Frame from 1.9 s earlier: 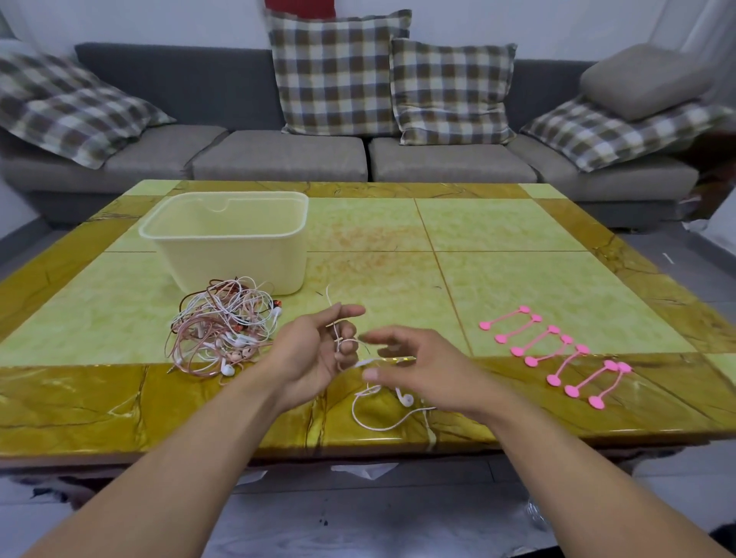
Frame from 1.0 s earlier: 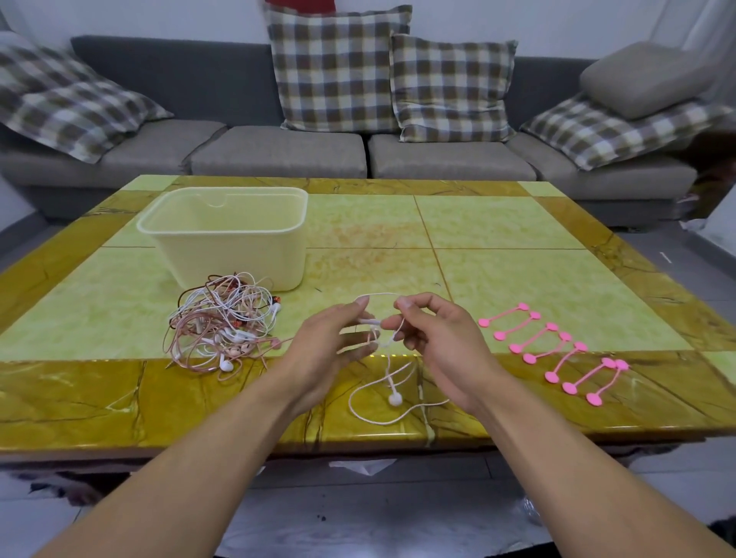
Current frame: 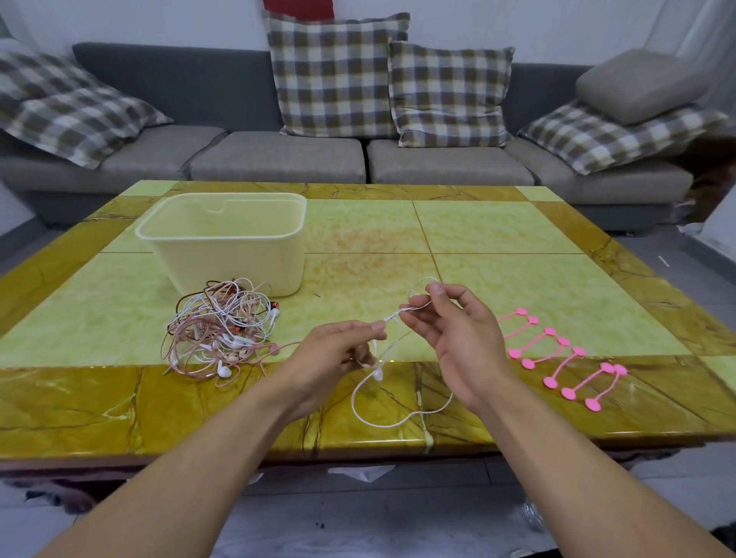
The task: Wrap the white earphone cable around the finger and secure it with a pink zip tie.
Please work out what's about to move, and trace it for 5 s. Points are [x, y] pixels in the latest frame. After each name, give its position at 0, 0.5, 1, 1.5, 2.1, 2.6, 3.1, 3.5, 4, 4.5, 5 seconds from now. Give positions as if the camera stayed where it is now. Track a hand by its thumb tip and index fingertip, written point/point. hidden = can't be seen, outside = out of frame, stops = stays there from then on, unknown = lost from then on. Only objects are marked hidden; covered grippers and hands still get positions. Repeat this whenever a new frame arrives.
white wired earphones: [382, 359] [393, 350] [402, 348] [405, 359] [405, 363] [381, 361] [380, 366] [382, 367] [380, 374] [377, 379] [377, 382]
left hand: [382, 327]/[383, 345] [382, 317]/[370, 330] [371, 325]/[368, 353] [385, 348]/[386, 349] [372, 313]/[386, 340] [379, 312]/[385, 301] [370, 314]/[368, 311] [379, 321]/[379, 327] [373, 343]/[371, 360] [378, 345]/[367, 334] [369, 334]/[376, 323]
right hand: [433, 286]/[425, 291] [423, 291]/[417, 298] [448, 276]/[441, 283] [448, 275]/[443, 288] [420, 285]/[415, 294] [396, 310]/[394, 320] [400, 322]/[416, 315] [377, 330]/[380, 334] [381, 336]/[383, 342] [380, 333]/[379, 336] [375, 341]/[375, 342]

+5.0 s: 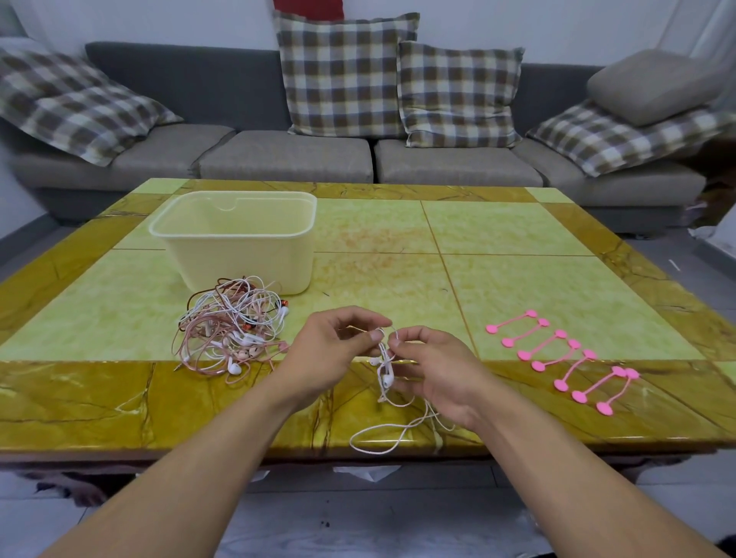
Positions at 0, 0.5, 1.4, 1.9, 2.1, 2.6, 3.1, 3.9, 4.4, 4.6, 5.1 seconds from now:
white wired earphones: [388, 382] [397, 389] [407, 379] [390, 382] [383, 377] [400, 369] [377, 356] [373, 354] [369, 354] [365, 360] [381, 353]
left hand: [380, 334]/[387, 323] [378, 331]/[376, 330] [378, 313]/[385, 334] [353, 299]/[360, 315] [359, 307]/[361, 326] [363, 323]/[394, 330] [343, 286]/[342, 274] [374, 315]/[360, 285] [372, 318]/[358, 280] [363, 310]/[349, 278] [354, 315]/[342, 277]
right hand: [386, 341]/[386, 342] [402, 336]/[405, 336] [401, 314]/[397, 316] [388, 358]/[385, 344] [411, 321]/[405, 316] [419, 306]/[419, 298] [420, 361]/[407, 349] [373, 346]/[383, 342] [373, 341]/[368, 342] [368, 354]/[348, 366] [396, 335]/[379, 349]

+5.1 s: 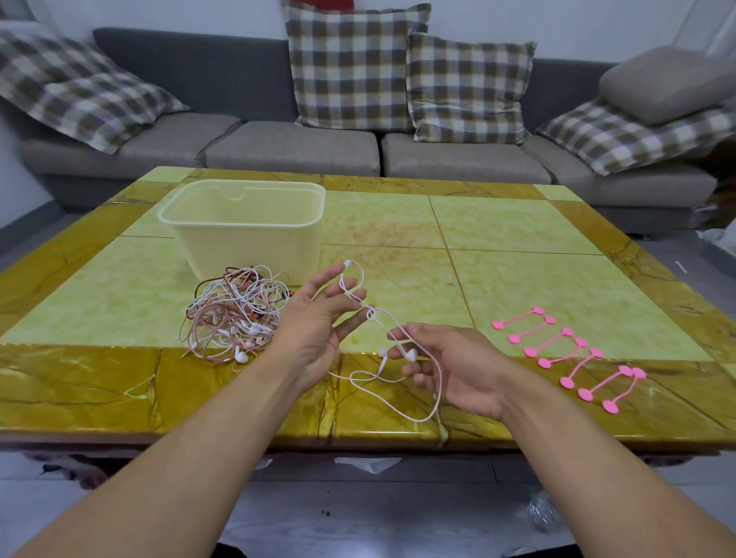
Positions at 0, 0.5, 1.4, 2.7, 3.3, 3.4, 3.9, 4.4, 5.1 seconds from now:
white wired earphones: [389, 345] [388, 355] [399, 350] [393, 346] [387, 348] [385, 342] [370, 311] [374, 345] [381, 354]
left hand: [362, 306]/[351, 268] [387, 312]/[370, 273] [384, 321]/[377, 281] [378, 300]/[382, 309] [363, 296]/[386, 319] [377, 293]/[395, 313] [330, 280]/[328, 275] [369, 296]/[371, 293] [360, 292]/[364, 293]
right hand: [404, 328]/[386, 341] [396, 334]/[399, 318] [397, 319]/[394, 323] [396, 315]/[385, 326] [422, 292]/[409, 307] [405, 309]/[397, 318] [453, 300]/[435, 311] [422, 287]/[414, 283] [405, 317]/[399, 327]

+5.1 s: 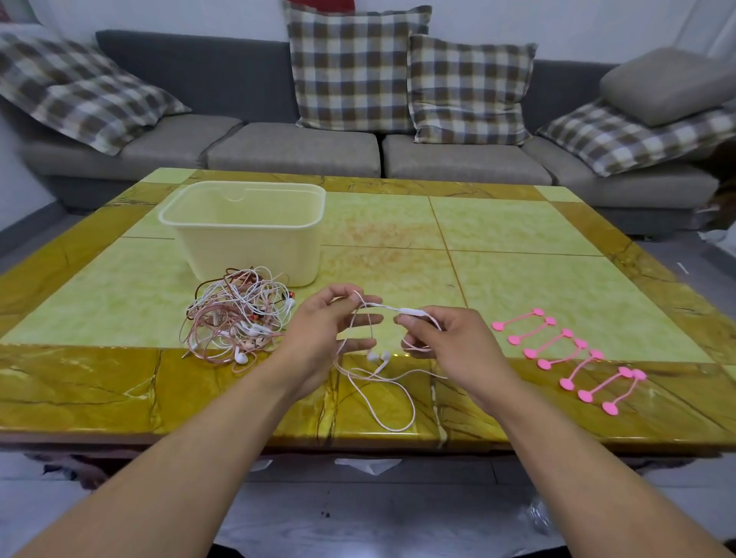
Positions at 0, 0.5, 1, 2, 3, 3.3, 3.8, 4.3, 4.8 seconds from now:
white wired earphones: [379, 354] [387, 333] [393, 347] [415, 364] [411, 347] [409, 363] [406, 351] [376, 275] [395, 322]
left hand: [359, 293]/[362, 294] [341, 261]/[336, 303] [391, 311]/[363, 339] [419, 323]/[421, 328] [324, 327]/[339, 305] [280, 310]/[305, 281] [335, 295]/[325, 305] [354, 328]/[340, 334] [357, 314]/[348, 294]
right hand: [403, 317]/[398, 327] [466, 279]/[446, 280] [484, 277]/[475, 288] [442, 286]/[404, 303] [487, 267]/[472, 248] [427, 336]/[436, 354] [443, 280]/[430, 303] [435, 121]/[415, 190] [406, 283]/[402, 275]

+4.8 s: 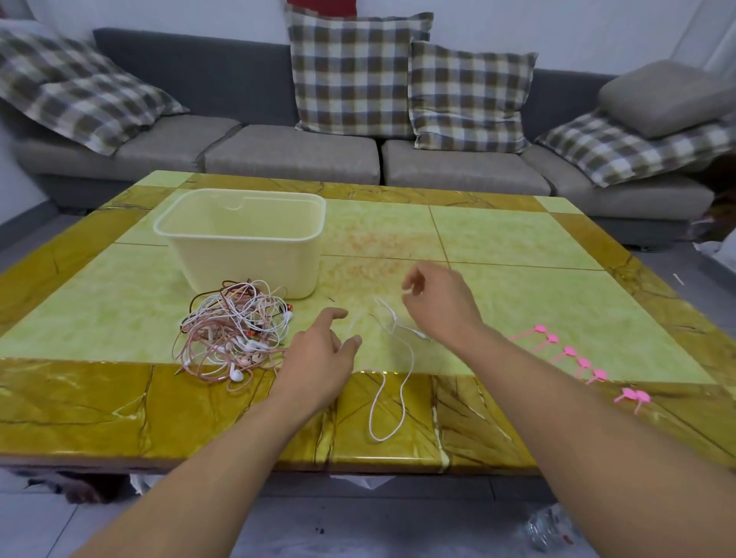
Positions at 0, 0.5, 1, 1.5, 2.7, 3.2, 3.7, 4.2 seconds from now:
white wired earphones: [397, 339] [413, 338] [422, 352] [409, 350] [427, 348] [435, 349] [424, 346] [432, 356]
left hand: [358, 332]/[349, 311] [330, 335]/[325, 310] [401, 317]/[386, 360] [379, 305]/[394, 346] [418, 356]/[449, 388] [413, 349]/[404, 369] [407, 329]/[451, 337] [412, 348]/[450, 355]
right hand: [408, 299]/[404, 291] [428, 334]/[434, 343] [445, 316]/[440, 311] [424, 327]/[415, 326] [427, 345]/[433, 353] [415, 359]/[412, 365] [416, 343]/[402, 344] [419, 343]/[409, 348]

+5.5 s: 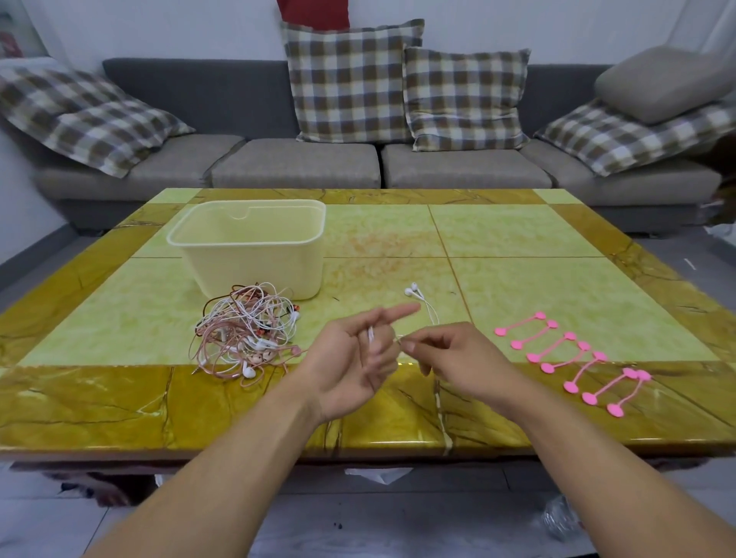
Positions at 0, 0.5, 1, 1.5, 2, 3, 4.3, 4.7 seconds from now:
white wired earphones: [400, 337] [392, 357] [393, 356] [383, 357] [374, 350] [398, 359] [388, 387] [400, 367]
left hand: [390, 314]/[423, 312] [382, 359]/[408, 357] [394, 323]/[428, 332] [375, 321]/[398, 336] [376, 302]/[383, 318] [395, 307]/[377, 343] [402, 328]/[407, 430] [406, 330]/[398, 388]
right hand: [401, 341]/[395, 348] [401, 350]/[407, 372] [397, 336]/[391, 352] [392, 352]/[390, 372] [390, 353]/[376, 353] [408, 326]/[401, 346] [389, 379]/[404, 376] [396, 369]/[410, 372]

